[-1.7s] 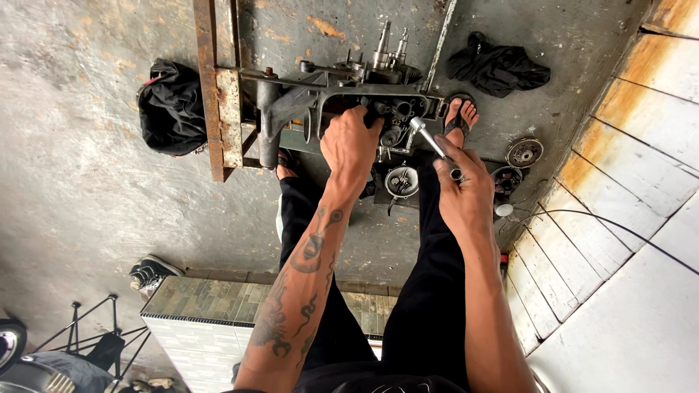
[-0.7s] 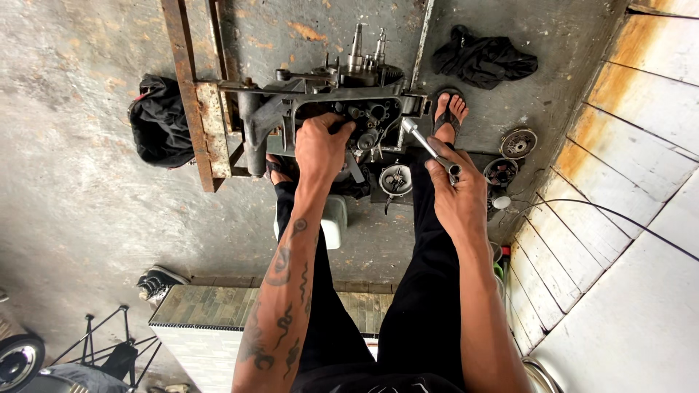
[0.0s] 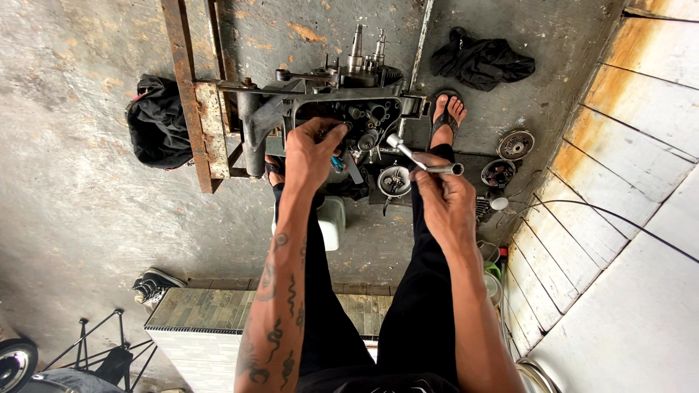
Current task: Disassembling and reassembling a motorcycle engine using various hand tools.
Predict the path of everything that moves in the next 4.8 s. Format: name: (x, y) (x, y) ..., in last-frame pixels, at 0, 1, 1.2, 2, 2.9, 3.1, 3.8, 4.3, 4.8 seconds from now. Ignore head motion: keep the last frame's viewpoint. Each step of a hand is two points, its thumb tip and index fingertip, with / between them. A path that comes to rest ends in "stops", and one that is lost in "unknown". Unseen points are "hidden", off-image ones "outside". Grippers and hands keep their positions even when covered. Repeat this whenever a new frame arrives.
Y-shaped socket wrench: (422, 165) (375, 190) (379, 195) (414, 122) (413, 123) (416, 129) (416, 136) (407, 121) (419, 110)
small metal bolt: (345, 128) (336, 177) (334, 176) hidden hidden hidden hidden hidden hidden
left hand: (344, 127)/(342, 128) (344, 183)/(342, 171) (335, 174)/(340, 174) (321, 134)/(319, 129) (327, 167)/(327, 165) (329, 155)/(330, 156) (327, 146)/(321, 149) (354, 167)/(354, 171) (405, 138)/(400, 127)
right hand: (418, 173)/(411, 154) (364, 202)/(359, 199) (375, 202)/(367, 193) (410, 122)/(403, 115) (417, 134)/(405, 117) (412, 136)/(404, 120) (408, 138)/(408, 116) (403, 128)/(405, 132) (414, 131)/(400, 122)

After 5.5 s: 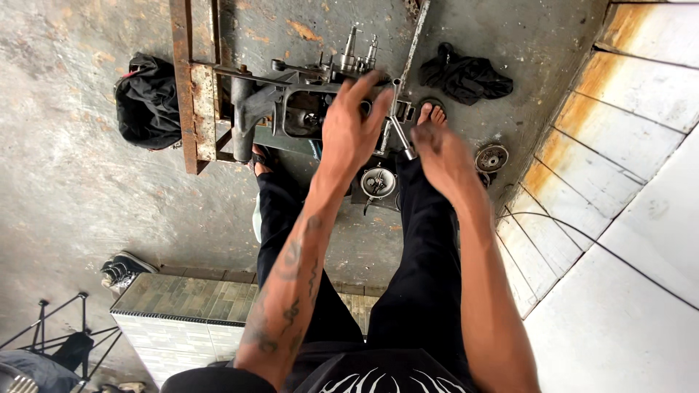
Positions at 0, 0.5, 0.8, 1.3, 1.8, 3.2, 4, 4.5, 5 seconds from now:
Y-shaped socket wrench: (392, 119) (391, 119) (396, 116) (394, 112) (396, 118) (397, 108) (419, 120) (420, 137) (413, 132)
left hand: (384, 90)/(380, 74) (375, 144)/(371, 141) (390, 151)/(392, 151) (381, 136)/(374, 128) (397, 83)/(395, 66) (370, 132)/(377, 109) (351, 118)/(352, 107) (350, 116)/(346, 102) (361, 116)/(356, 102)
right hand: (414, 123)/(423, 111) (430, 100)/(422, 115) (388, 100)/(387, 101) (434, 92)/(428, 105) (420, 135)/(407, 150) (417, 102)/(418, 97) (411, 128)/(404, 119) (414, 138)/(408, 124) (409, 136)/(400, 126)

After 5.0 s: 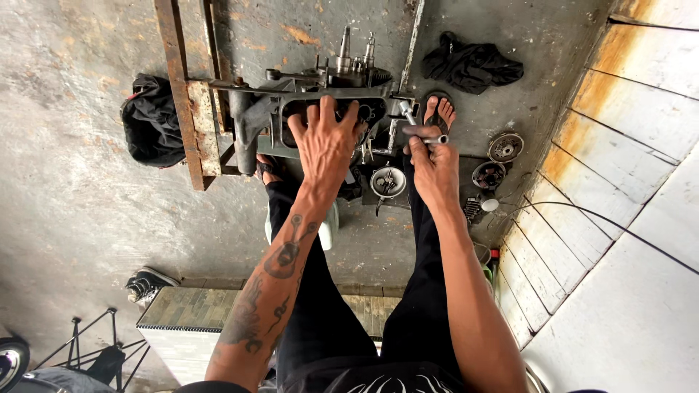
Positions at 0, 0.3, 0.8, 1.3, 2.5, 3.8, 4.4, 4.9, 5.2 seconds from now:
Y-shaped socket wrench: (418, 133) (415, 134) (414, 134) (414, 136) (344, 196) (312, 144) stops
dark metal carburetor: (349, 118) (352, 118) (350, 119) (337, 131) (281, 206) (272, 153) (274, 150) (279, 158) (279, 158)
left hand: (362, 120)/(356, 106) (351, 121)/(360, 112) (353, 117)/(358, 112) (346, 160)/(352, 143) (290, 198)/(290, 191) (282, 156)/(276, 147) (288, 164)/(280, 152) (306, 179)/(280, 169) (325, 179)/(320, 173)
right hand: (414, 137)/(404, 128) (408, 138)/(398, 131) (410, 141)/(398, 135) (407, 141)/(397, 136) (348, 209)/(342, 201) (325, 154)/(316, 143) (327, 170)/(342, 165) (324, 180)/(337, 177) (328, 182)/(337, 183)

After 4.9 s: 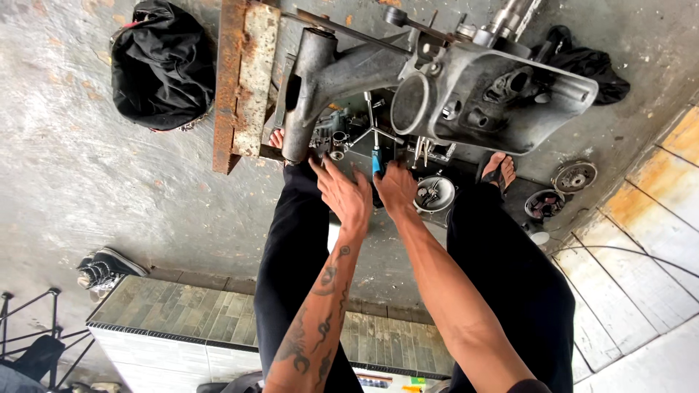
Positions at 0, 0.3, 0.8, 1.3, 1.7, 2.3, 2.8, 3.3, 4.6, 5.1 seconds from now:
blue-handled screwdriver: (377, 157) (381, 162) (386, 180) (453, 232) (696, 220) (658, 145) (679, 131) (683, 110) outside outside
left hand: (358, 173)/(326, 153) (373, 177)/(364, 167) (387, 179)/(377, 178) (434, 202)/(425, 209) (582, 160)/(568, 163) (540, 79)/(549, 59) (508, 64)/(554, 53) (532, 72)/(557, 52) (516, 114)/(546, 85) (441, 96)/(459, 64)
right hand: (372, 177)/(388, 176) (374, 181)/(384, 184) (380, 199)/(388, 198) (447, 248)/(446, 236) (626, 220)/(638, 201) (615, 144)/(616, 139) (630, 127)/(628, 128) (603, 132)/(613, 97) (642, 140)/outside outside

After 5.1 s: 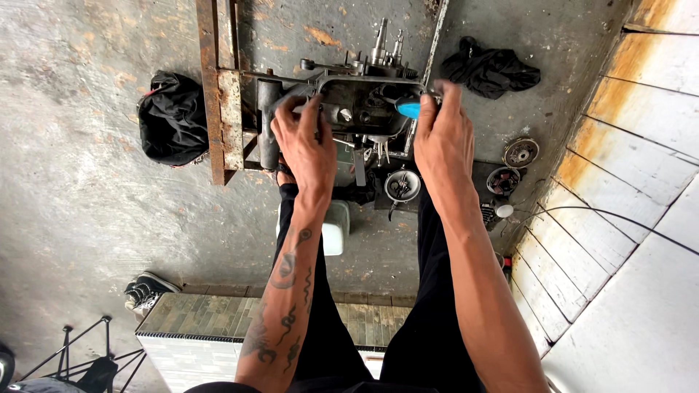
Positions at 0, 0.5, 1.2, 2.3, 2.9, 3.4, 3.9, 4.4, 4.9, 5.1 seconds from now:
blue-handled screwdriver: (406, 107) (405, 112) (403, 123) (398, 116) (410, 117) (412, 104) (405, 110) (401, 119) stops
left hand: (319, 114)/(322, 96) (366, 133)/(359, 107) (362, 136)/(357, 131) (361, 140)/(356, 133) (357, 134)/(362, 128) (358, 128)/(363, 124) (357, 130)/(358, 126) stops
right hand: (425, 97)/(432, 89) (412, 131)/(423, 94) (405, 136)/(421, 93) (413, 107)/(428, 101) (408, 116)/(438, 89) (419, 128)/(424, 84) (425, 103)/(431, 85) (402, 140)/(429, 72) (404, 114)/(415, 101) (433, 109)/(421, 128)

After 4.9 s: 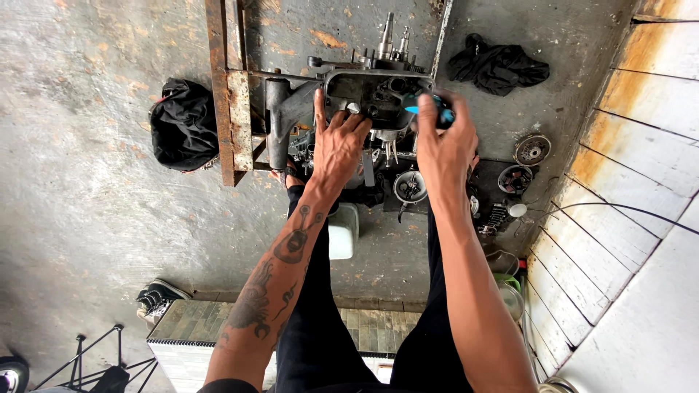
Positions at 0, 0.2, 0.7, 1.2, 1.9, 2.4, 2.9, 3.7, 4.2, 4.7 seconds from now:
blue-handled screwdriver: (413, 104) (414, 106) (424, 104) (417, 105) (430, 126) (448, 140) (434, 229) (410, 222) (418, 217) (402, 216)
gray metal carburetor box: (375, 100) (375, 100) (375, 100) (377, 97) (382, 103) (368, 131) (367, 202) (365, 216) (374, 208) (367, 202)
left hand: (361, 125)/(370, 123) (363, 127)/(371, 124) (366, 127)/(376, 118) (332, 103)/(314, 79) (335, 100)/(321, 74) (322, 133)/(306, 105) (322, 196)/(317, 170) (340, 212)/(336, 195) (347, 203)/(344, 185) (338, 193)/(335, 180)
right hand: (415, 101)/(426, 88) (445, 93)/(432, 116) (433, 117)/(451, 80) (441, 94)/(443, 98) (450, 143)/(449, 133) (480, 159)/(447, 152) (428, 243)/(415, 234) (391, 221)/(412, 224) (399, 215)/(406, 216) (389, 217)/(389, 218)

